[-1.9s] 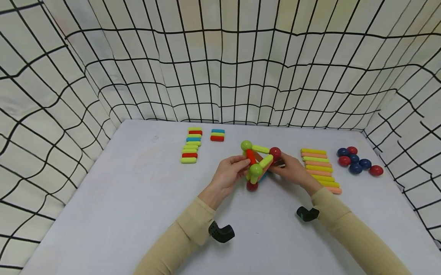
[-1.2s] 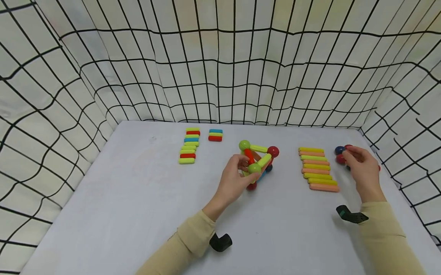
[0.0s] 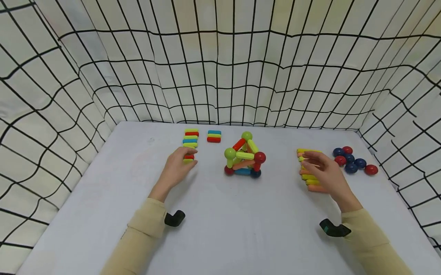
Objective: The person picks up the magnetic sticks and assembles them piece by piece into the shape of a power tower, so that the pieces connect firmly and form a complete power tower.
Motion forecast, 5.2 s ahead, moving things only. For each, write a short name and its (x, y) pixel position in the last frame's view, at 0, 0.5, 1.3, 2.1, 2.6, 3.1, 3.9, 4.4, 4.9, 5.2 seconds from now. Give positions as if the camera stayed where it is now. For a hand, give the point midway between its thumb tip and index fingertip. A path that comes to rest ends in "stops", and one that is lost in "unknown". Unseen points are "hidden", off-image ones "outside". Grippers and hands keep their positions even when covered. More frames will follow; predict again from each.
magnetic stick-and-ball tower: (245, 157) (245, 157) (244, 157) (245, 157) (251, 158) (255, 159) stops
short lime green stick: (188, 161) (186, 162) (207, 154) (232, 144) (242, 151) (249, 154) (254, 157) stops
short red stick: (214, 140) (214, 140) (214, 140) (214, 140) (214, 140) (214, 140) (216, 140) (217, 145) (234, 137) (240, 132)
left hand: (189, 157) (174, 164) (202, 155) (225, 143) (232, 151) (236, 154) (207, 141) (206, 145) (223, 139) (231, 134)
right hand: (294, 158) (257, 162) (247, 165) (246, 165) (252, 163) (255, 161) (257, 161) (257, 161) (256, 161) (260, 154)

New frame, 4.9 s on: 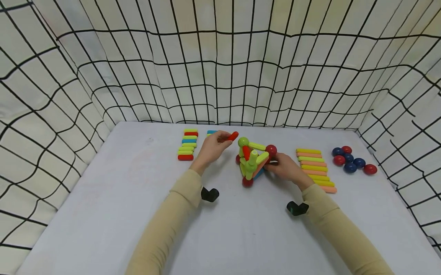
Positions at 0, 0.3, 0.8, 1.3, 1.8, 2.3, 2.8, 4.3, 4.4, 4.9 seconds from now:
short lime green stick: (254, 157) (254, 157) (254, 157) (253, 157) (253, 157) (237, 135) (242, 132) stops
short red stick: (233, 137) (239, 132) (245, 132) (245, 133) (246, 133) (265, 130) (272, 142) stops
short red stick: (185, 157) (185, 157) (185, 157) (185, 157) (185, 157) (185, 157) hidden (246, 155) stops
left hand: (223, 139) (230, 134) (237, 133) (233, 135) (241, 168) (227, 144) (201, 147) (237, 157) stops
right hand: (256, 161) (260, 154) (262, 153) (261, 153) (260, 155) (251, 167) (262, 159) (260, 152) stops

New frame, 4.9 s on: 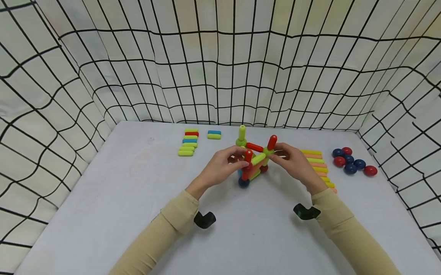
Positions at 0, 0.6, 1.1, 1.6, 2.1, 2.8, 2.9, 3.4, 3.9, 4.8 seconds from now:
magnetic stick-and-ball tower: (253, 160) (253, 160) (252, 161) (253, 160) (246, 162) (257, 168) stops
short lime green stick: (242, 132) (242, 133) (242, 133) (242, 133) (232, 144) (242, 159) (242, 160) (245, 159) stops
short red stick: (272, 142) (272, 143) (271, 142) (272, 142) (261, 138) stops
short red stick: (248, 157) (249, 157) (248, 157) (248, 158) (258, 163) (276, 164) (276, 164) (280, 163) stops
dark blue ball: (350, 169) (350, 169) (350, 169) (350, 169) (350, 169) (351, 169) (350, 169) (349, 155) (298, 130) (267, 128)
left hand: (240, 159) (240, 159) (228, 147) (232, 140) (227, 152) (236, 165) stops
right hand: (260, 152) (260, 153) (276, 156) (308, 167) (329, 175) (344, 167) (343, 167) (339, 153) (290, 130) (260, 127)

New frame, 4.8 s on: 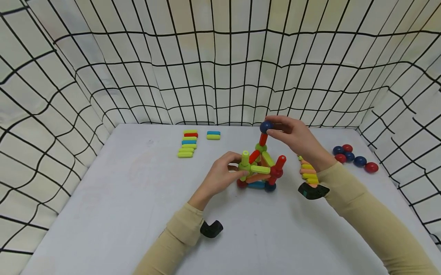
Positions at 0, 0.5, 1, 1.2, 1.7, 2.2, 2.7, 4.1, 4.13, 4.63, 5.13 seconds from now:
magnetic stick-and-ball tower: (260, 167) (256, 163) (258, 160) (258, 163) (257, 162) (253, 167) (250, 168) (253, 167) (253, 167) (248, 159) (248, 157)
short lime green stick: (245, 158) (241, 156) (251, 161) (257, 164) (257, 164) (265, 167) (267, 172) (270, 172) (270, 172) (268, 157) (267, 154)
short red stick: (263, 139) (258, 137) (247, 136) (247, 140) (246, 139) (240, 151) (236, 156) (238, 157) (238, 157) (233, 153) (233, 151)
short red stick: (280, 163) (275, 159) (276, 146) (278, 145) (278, 146) (272, 146) (265, 143) (265, 144) (265, 143) (254, 134) (252, 132)
dark blue ball: (266, 128) (261, 125) (249, 124) (248, 128) (248, 128) (241, 139) (236, 144) (239, 145) (239, 145) (234, 140) (233, 140)
red ball: (340, 158) (340, 158) (340, 158) (339, 159) (340, 159) (338, 158) (329, 142) (269, 133) (269, 133) (256, 123) (253, 121)
left hand: (239, 166) (235, 164) (240, 168) (239, 165) (235, 142) (237, 156) (231, 161) (233, 163) (233, 163) (230, 159) (229, 157)
right hand: (259, 126) (310, 135) (336, 155) (332, 156) (333, 159) (331, 158) (319, 139) (260, 132) (260, 132) (295, 138) (364, 152)

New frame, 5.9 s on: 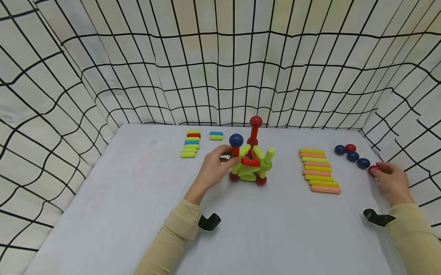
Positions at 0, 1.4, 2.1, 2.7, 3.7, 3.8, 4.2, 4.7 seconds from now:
red ball: (374, 170) (276, 145) (272, 145) stops
long peach stick: (326, 189) (326, 189) (326, 189) (326, 189) (323, 191) (323, 190) (322, 189) (315, 197)
right hand: (366, 165) (269, 144) (271, 142) (329, 169) (322, 190) (319, 193) (320, 189) (311, 198)

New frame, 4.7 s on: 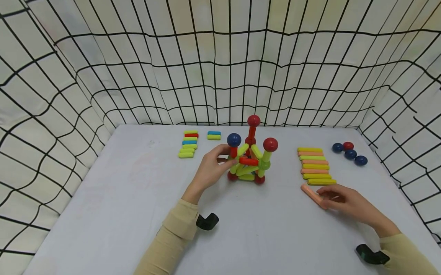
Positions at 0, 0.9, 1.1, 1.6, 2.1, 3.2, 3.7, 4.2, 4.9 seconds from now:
short lime green stick: (267, 156) (267, 156) (267, 156) (267, 155) (267, 156) (271, 147) (264, 134) (265, 134) (259, 135)
short red stick: (234, 152) (234, 152) (234, 152) (234, 152) (234, 152) (240, 155) (264, 160) (264, 160) (269, 162)
short red stick: (252, 132) (252, 132) (252, 132) (251, 132) (251, 132) (245, 132) (237, 143) (237, 142) (237, 152)
dark blue ball: (234, 140) (234, 140) (234, 140) (234, 140) (234, 140) (242, 144) (267, 148) (267, 149) (274, 150)
red ball: (254, 121) (254, 121) (254, 121) (254, 121) (253, 121) (246, 120) (238, 132) (238, 132) (238, 140)
red ball: (270, 144) (270, 145) (270, 144) (271, 145) (271, 144) (274, 136) (267, 123) (267, 123) (261, 124)
long peach stick: (314, 196) (279, 147) (269, 139) (261, 139) (260, 141) (256, 138) (252, 139) (252, 139) (252, 143)
left hand: (227, 155) (227, 155) (227, 155) (227, 155) (228, 155) (232, 162) (245, 168) (226, 148) (229, 155)
right hand: (309, 196) (269, 146) (262, 141) (255, 140) (254, 142) (261, 151) (262, 147) (299, 163) (320, 179)

